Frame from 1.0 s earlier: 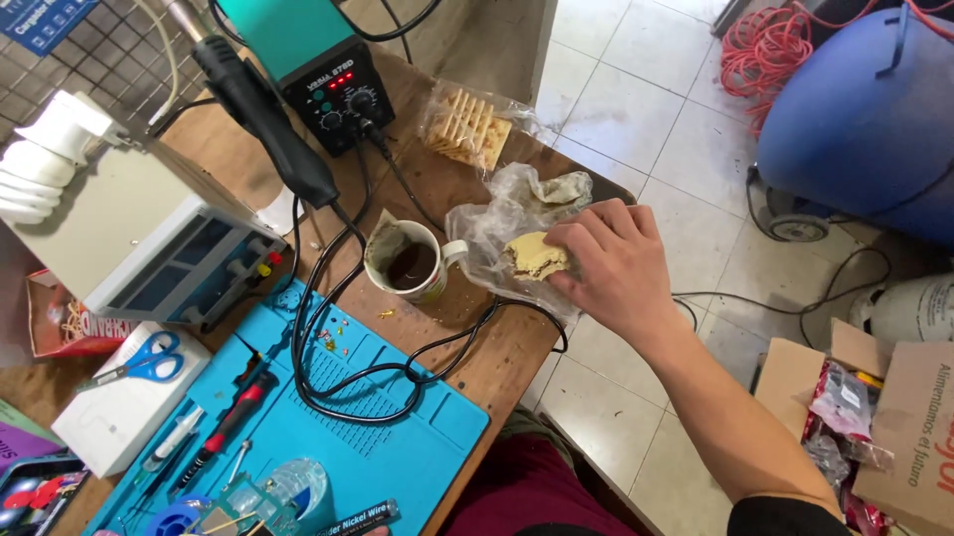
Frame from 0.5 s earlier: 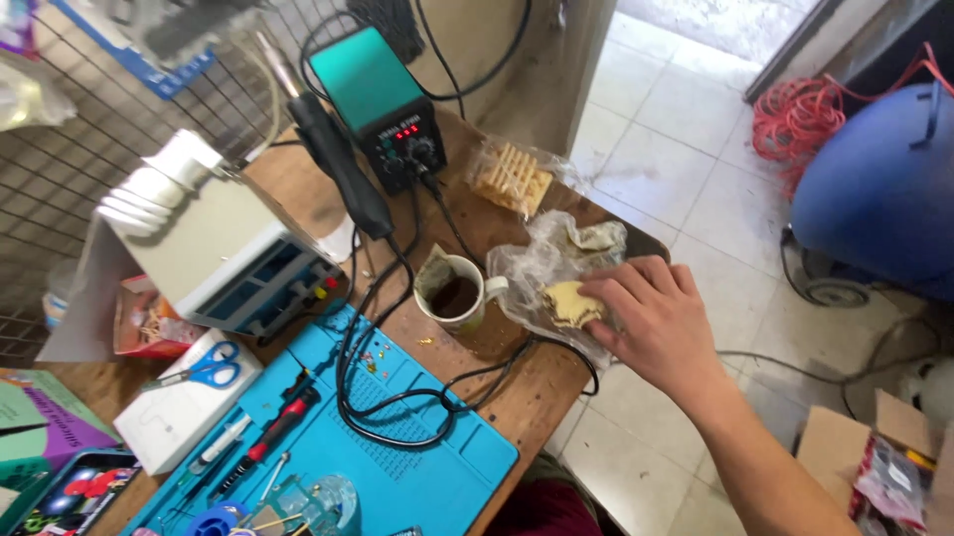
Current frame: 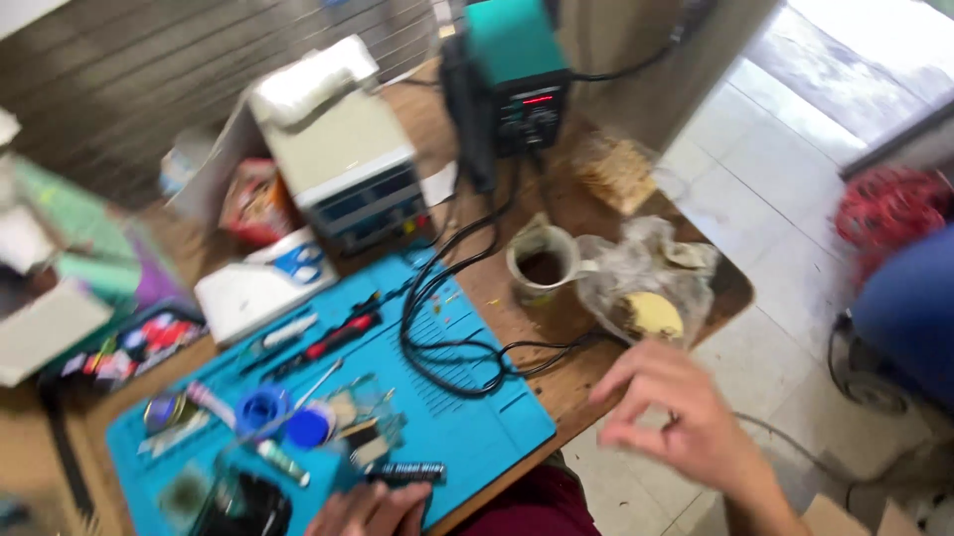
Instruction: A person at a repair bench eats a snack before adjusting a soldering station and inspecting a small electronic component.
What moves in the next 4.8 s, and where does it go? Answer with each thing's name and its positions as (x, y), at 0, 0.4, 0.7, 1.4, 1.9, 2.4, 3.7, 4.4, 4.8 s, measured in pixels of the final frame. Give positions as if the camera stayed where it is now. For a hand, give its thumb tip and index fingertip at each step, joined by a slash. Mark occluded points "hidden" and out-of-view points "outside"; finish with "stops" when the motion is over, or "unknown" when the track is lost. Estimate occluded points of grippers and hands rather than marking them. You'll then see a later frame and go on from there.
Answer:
left hand: (423, 498)/(429, 484) (398, 516)/(398, 504) (387, 527)/(379, 521) outside outside outside outside outside outside
right hand: (593, 437)/(614, 432) outside outside outside outside outside outside outside outside

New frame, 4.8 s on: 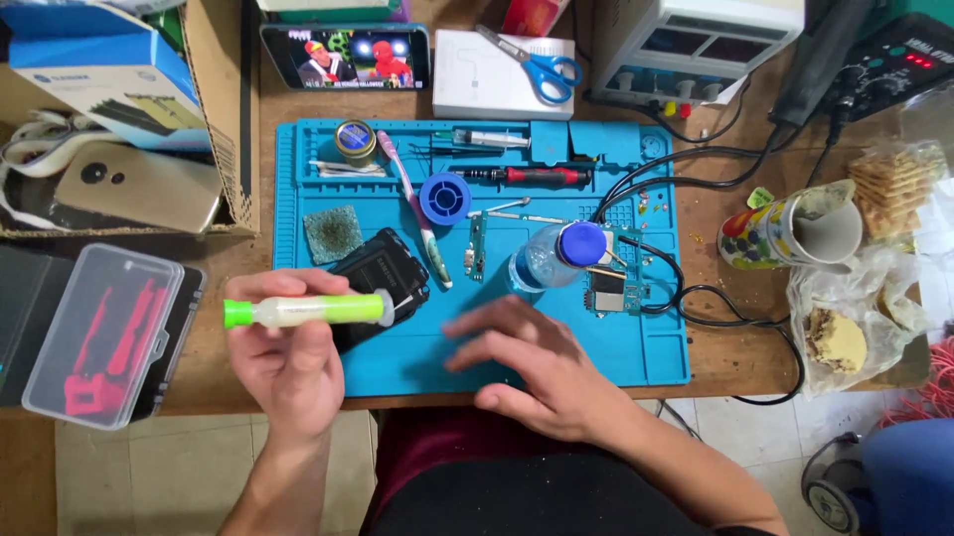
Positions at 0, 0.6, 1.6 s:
flux syringe with green cap and plunger: (309, 310) (356, 314) (474, 366)
left hand: (309, 323)/(301, 295) (359, 325)/(359, 303) (481, 382)/(480, 335)
right hand: (478, 400)/(455, 371) (437, 384)/(420, 340) (521, 373)/(510, 362)

